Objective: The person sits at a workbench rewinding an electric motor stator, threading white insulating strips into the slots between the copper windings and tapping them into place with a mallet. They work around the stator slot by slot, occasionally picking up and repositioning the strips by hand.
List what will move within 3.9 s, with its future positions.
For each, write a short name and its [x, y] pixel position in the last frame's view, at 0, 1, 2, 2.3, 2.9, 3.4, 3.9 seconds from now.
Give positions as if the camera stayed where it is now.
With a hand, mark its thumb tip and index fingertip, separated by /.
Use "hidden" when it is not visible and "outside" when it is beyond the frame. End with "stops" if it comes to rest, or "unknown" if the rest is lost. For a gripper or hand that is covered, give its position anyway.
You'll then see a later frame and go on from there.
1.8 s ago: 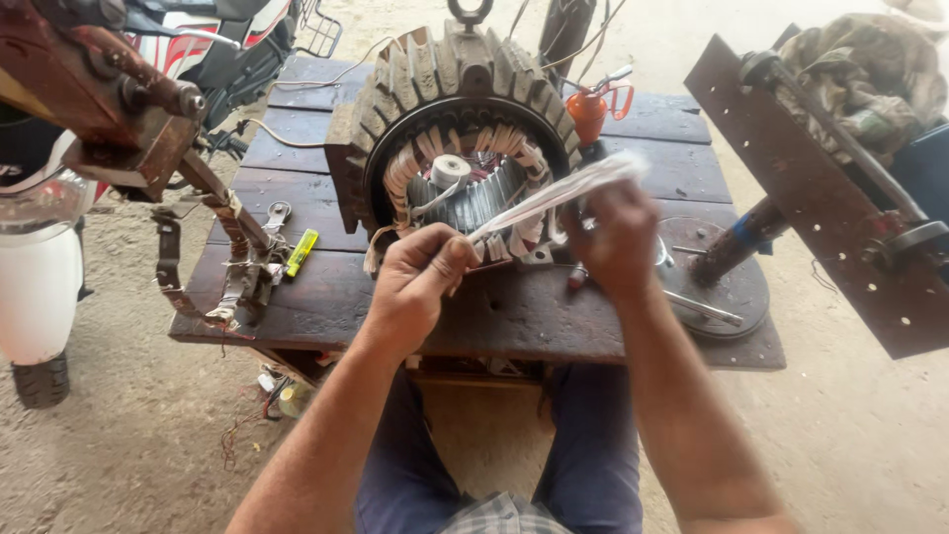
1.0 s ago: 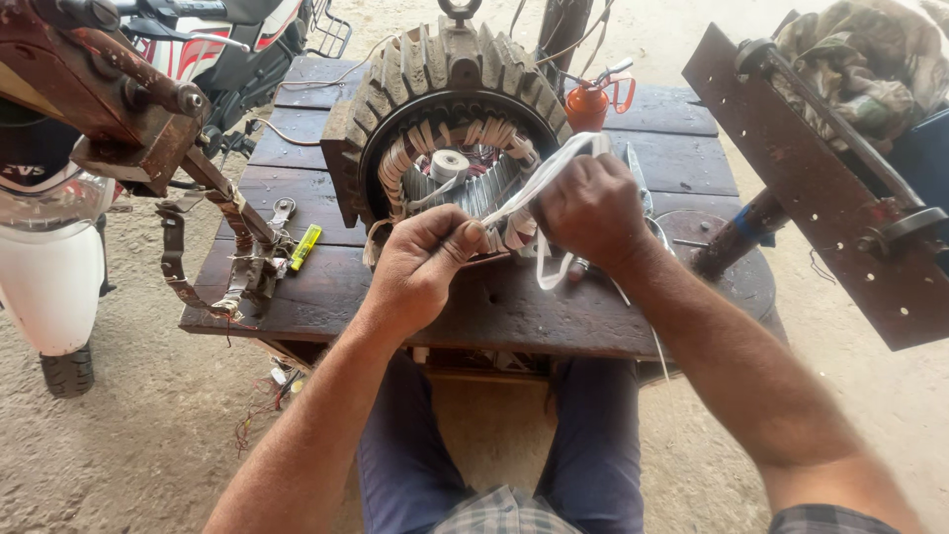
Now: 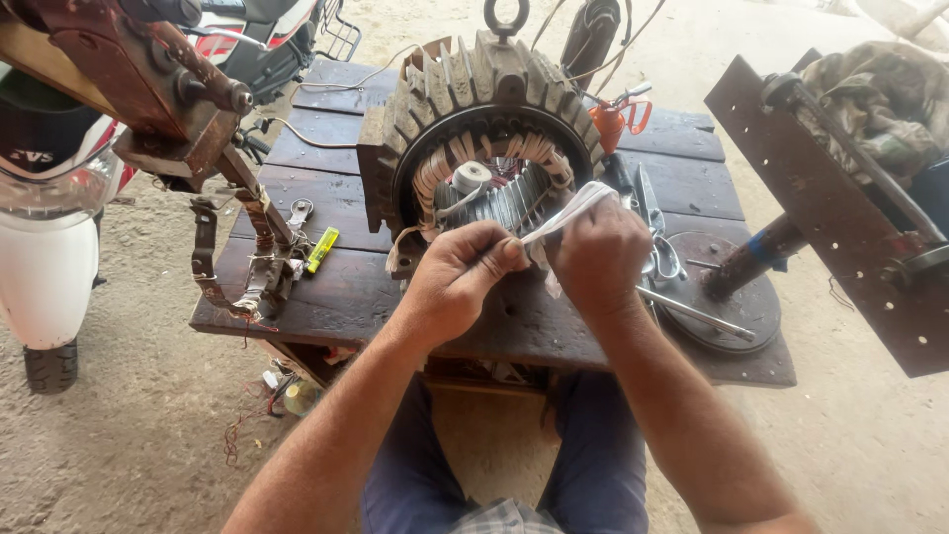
white binding tape strip: [564, 215] [562, 213] [549, 282] [556, 265] [556, 255] [548, 269] [547, 267]
left hand: [518, 247]/[525, 263] [515, 251]/[523, 267] [539, 286]/[532, 292] [550, 301]/[553, 284] [514, 286]/[541, 279] [518, 230]/[521, 208] [521, 225]/[514, 205]
right hand: [577, 206]/[580, 217] [560, 226]/[568, 209] [521, 420]/[539, 400] [545, 307]/[541, 297] [526, 258]/[518, 255] [508, 254]/[512, 265] [516, 256]/[504, 267]

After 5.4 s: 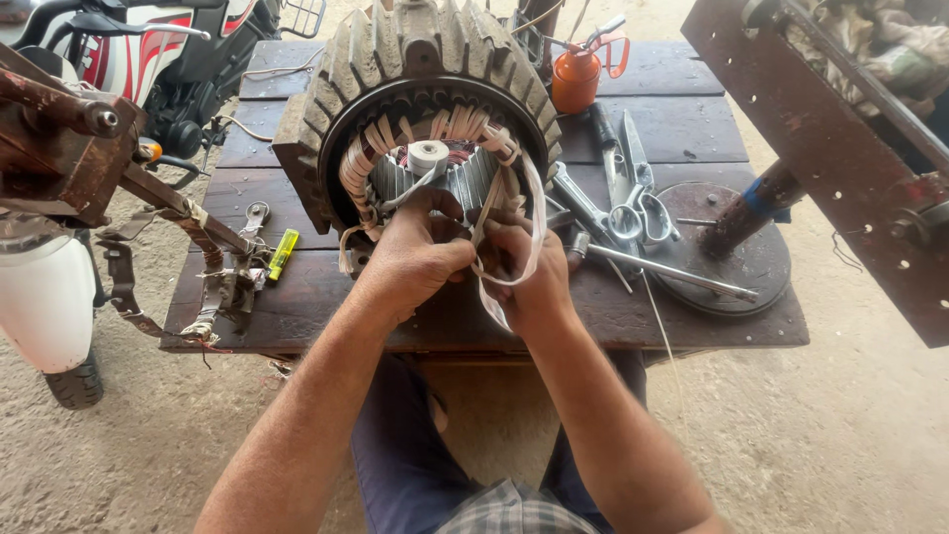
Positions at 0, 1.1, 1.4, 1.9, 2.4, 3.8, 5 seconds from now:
white binding tape strip: [512, 276] [505, 278] [503, 278] [498, 273] [504, 276] [518, 273] [486, 338]
left hand: [469, 248]/[464, 211] [463, 245]/[469, 213] [456, 241]/[477, 217] [489, 206]/[491, 203] [477, 211]/[483, 217] [492, 218]/[509, 197] [516, 198]/[526, 168]
right hand: [500, 229]/[483, 225] [490, 227]/[478, 229] [488, 228]/[474, 228] [485, 231]/[475, 224] [510, 213]/[488, 217] [514, 223]/[501, 230] [445, 493]/[468, 499]

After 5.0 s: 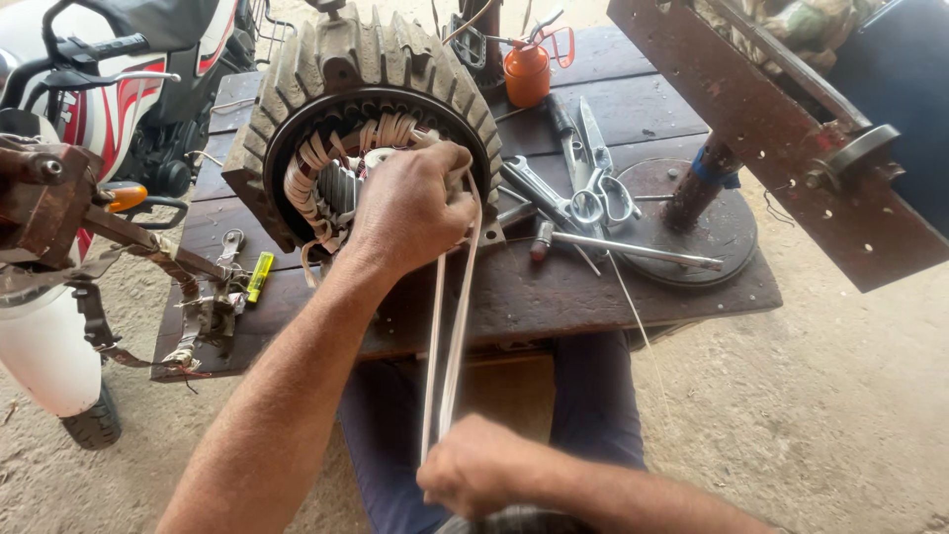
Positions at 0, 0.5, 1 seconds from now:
white binding tape strip: [452, 334] [494, 351] [524, 318]
left hand: [461, 194]/[469, 164] [476, 323]/[462, 307] [527, 295]/[507, 300]
right hand: [433, 490]/[456, 494] [524, 513]/[543, 505] [600, 249]/[612, 234]

